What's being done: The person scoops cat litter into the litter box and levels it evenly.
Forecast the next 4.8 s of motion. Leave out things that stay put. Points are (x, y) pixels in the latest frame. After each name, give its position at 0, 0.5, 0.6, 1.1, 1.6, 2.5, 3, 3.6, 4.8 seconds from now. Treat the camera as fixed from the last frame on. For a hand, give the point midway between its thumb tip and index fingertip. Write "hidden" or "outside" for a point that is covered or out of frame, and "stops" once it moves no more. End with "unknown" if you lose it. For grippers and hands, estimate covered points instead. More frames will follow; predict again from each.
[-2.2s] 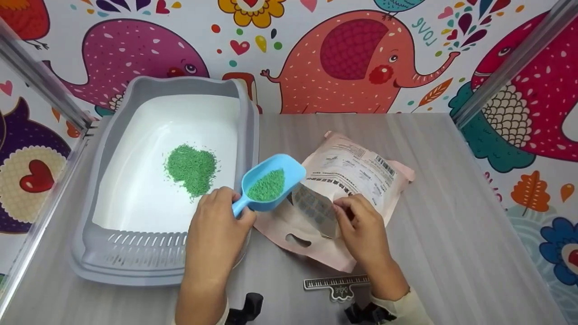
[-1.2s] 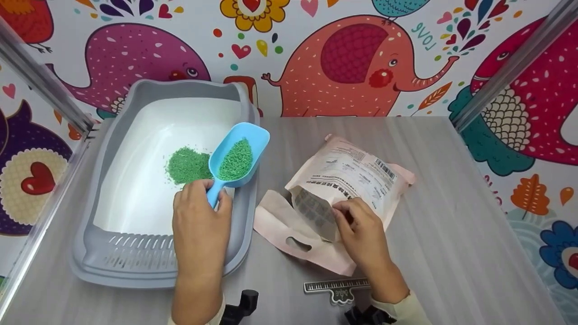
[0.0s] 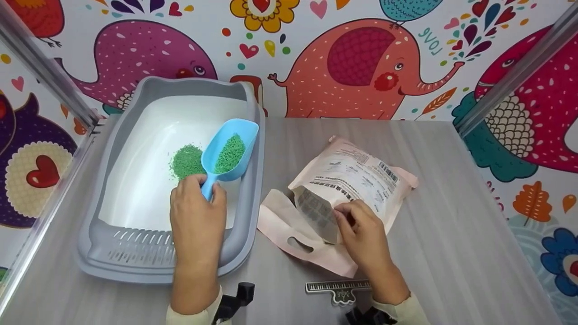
blue plastic scoop: (228, 153) (222, 153) (222, 153) (198, 155) (176, 162) (161, 182) stops
left hand: (212, 188) (207, 186) (207, 186) (182, 190) (159, 195) (142, 210) stops

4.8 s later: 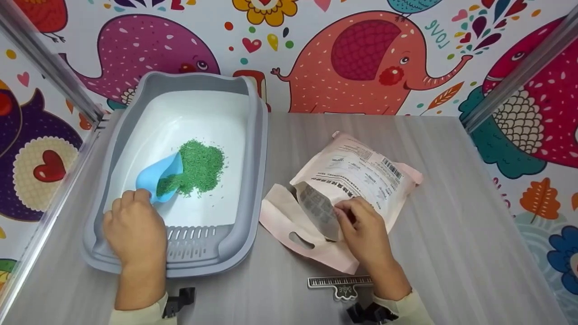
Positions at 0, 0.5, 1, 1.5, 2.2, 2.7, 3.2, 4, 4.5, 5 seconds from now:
blue plastic scoop: (160, 178) (160, 178) (161, 177) (161, 177) (168, 174) (175, 172) (183, 157) (178, 149) (184, 157) (185, 162)
left hand: (144, 205) (145, 205) (145, 205) (144, 204) (148, 203) (155, 198) (162, 183) (159, 161) (168, 169) (170, 173)

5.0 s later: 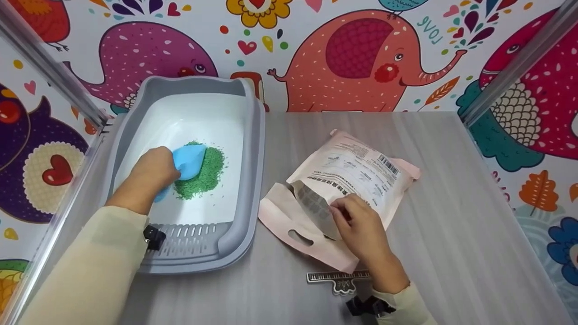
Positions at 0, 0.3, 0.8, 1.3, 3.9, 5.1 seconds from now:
blue plastic scoop: (185, 162) (191, 156) (201, 159) (202, 164) (181, 162) (199, 171)
left hand: (171, 174) (177, 169) (188, 169) (188, 176) (179, 171) (181, 184)

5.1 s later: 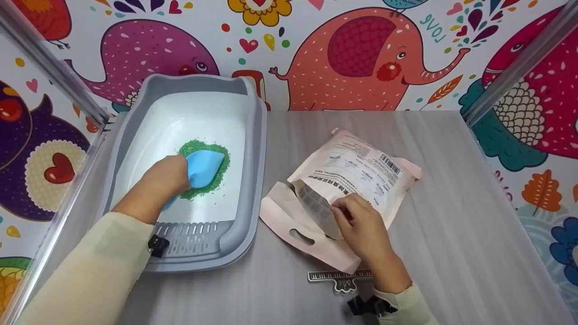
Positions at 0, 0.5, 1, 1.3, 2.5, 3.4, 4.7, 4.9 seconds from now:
blue plastic scoop: (201, 170) (190, 174) (179, 178) (194, 178) (212, 158) (287, 158) (288, 153) (285, 148)

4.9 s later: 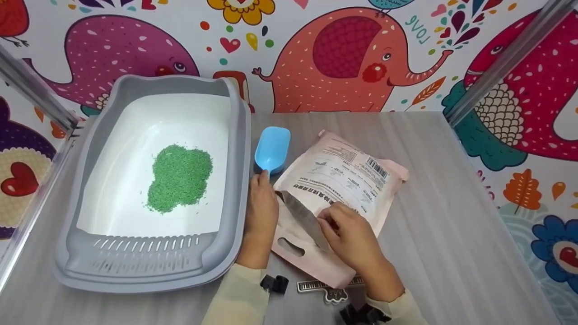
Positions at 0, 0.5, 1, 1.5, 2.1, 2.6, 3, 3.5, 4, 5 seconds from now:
pink cat litter bag: (334, 202) (334, 202) (335, 202) (336, 204) (336, 208) (337, 209) (336, 211) (336, 212) (340, 202) (349, 193)
left hand: (266, 181) (268, 182) (283, 192) (282, 194) (283, 196) (285, 196) (282, 196) (280, 198) (282, 202) (300, 209)
right hand: (318, 226) (318, 225) (320, 226) (325, 231) (333, 238) (367, 258) (365, 264) (373, 260) (385, 256) (399, 234)

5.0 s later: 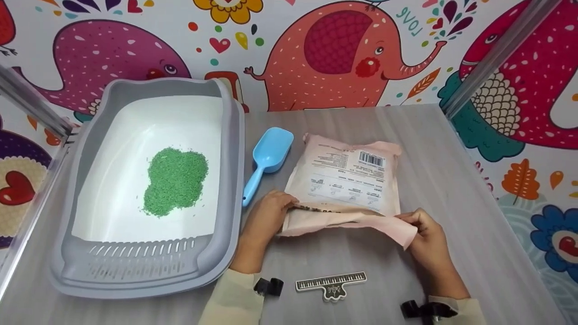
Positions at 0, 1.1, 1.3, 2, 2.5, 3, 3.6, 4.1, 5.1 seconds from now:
left hand: (297, 208) (288, 198) (286, 198) (292, 203) (292, 201) (292, 197) (313, 196) (304, 198) (304, 199)
right hand: (397, 230) (402, 212) (401, 212) (401, 212) (399, 204) (348, 210) (350, 206) (360, 205) (354, 222)

